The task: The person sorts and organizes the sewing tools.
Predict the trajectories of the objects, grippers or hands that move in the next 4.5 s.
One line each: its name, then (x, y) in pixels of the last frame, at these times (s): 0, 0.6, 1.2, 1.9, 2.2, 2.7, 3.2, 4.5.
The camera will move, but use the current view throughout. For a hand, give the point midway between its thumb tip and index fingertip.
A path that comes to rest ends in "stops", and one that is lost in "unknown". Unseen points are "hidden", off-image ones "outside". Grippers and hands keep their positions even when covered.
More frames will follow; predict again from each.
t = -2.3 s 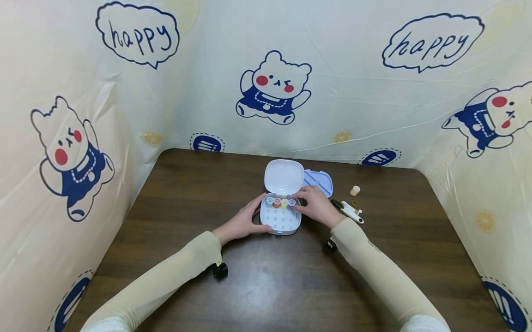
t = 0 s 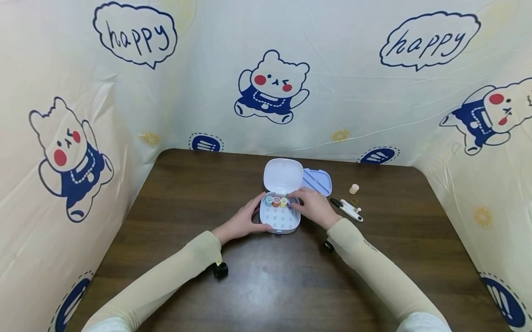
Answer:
right hand: (281, 202) (281, 202) (288, 199) (319, 199) (332, 198) (349, 193) (352, 189) (349, 188)

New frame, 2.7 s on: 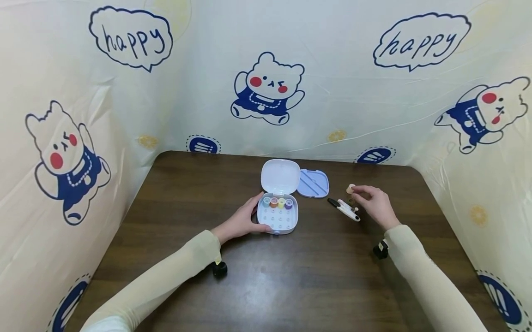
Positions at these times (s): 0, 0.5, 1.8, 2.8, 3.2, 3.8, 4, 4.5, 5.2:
peach thread spool: (351, 189) (351, 188) (352, 189) (343, 194) (335, 196) (323, 197) (318, 199) (302, 200) (286, 203)
right hand: (345, 193) (349, 189) (345, 188) (337, 194) (331, 196) (317, 197) (311, 198) (296, 200) (280, 202)

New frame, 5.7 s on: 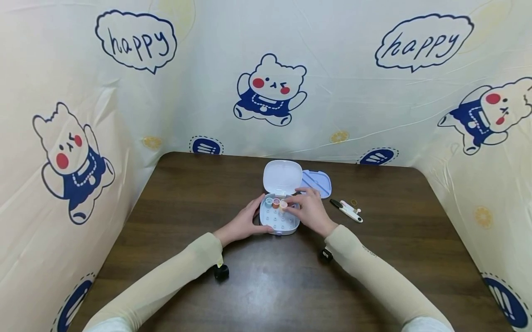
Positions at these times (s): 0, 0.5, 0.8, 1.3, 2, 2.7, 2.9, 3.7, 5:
peach thread spool: (283, 206) (274, 208) (272, 209) stops
right hand: (276, 207) (267, 209) (264, 210) (262, 210) (262, 211) (261, 210) (261, 210) (267, 206) (309, 195)

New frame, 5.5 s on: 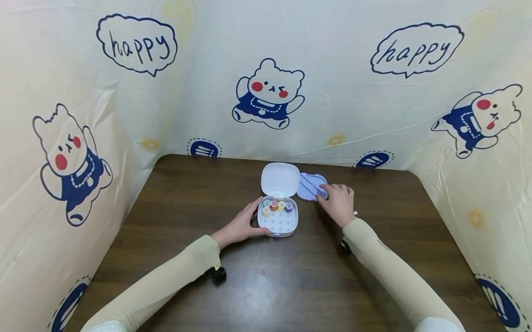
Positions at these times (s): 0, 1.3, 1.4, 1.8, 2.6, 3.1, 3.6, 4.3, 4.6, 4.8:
lavender divider tray: (313, 186) (312, 187) (312, 187) (313, 189) (315, 193) (315, 195) (316, 199) (311, 209) (306, 211) (301, 212)
right hand: (311, 191) (309, 190) (309, 191) (310, 194) (313, 197) (313, 199) (315, 204) (310, 214) (305, 216) (301, 217)

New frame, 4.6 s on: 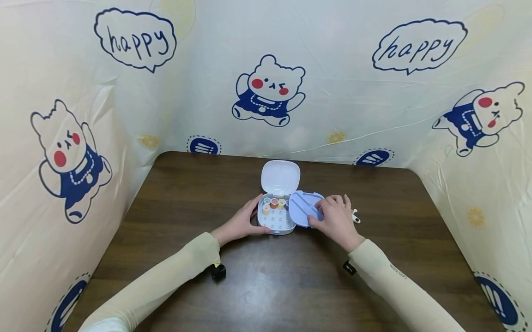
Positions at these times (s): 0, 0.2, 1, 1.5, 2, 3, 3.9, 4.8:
lavender divider tray: (307, 208) (302, 209) (282, 211) (277, 211) stops
right hand: (305, 214) (302, 214) (282, 216) (277, 215) stops

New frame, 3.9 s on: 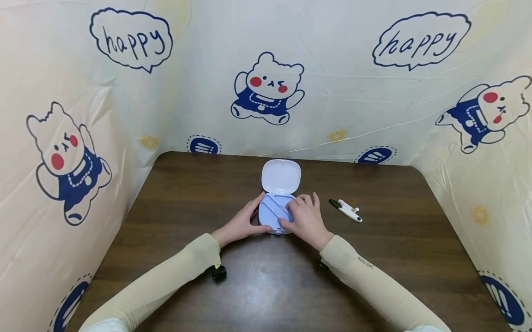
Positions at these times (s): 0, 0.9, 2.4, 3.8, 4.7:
right hand: (276, 216) (278, 217) (339, 206) (345, 210) (346, 209)

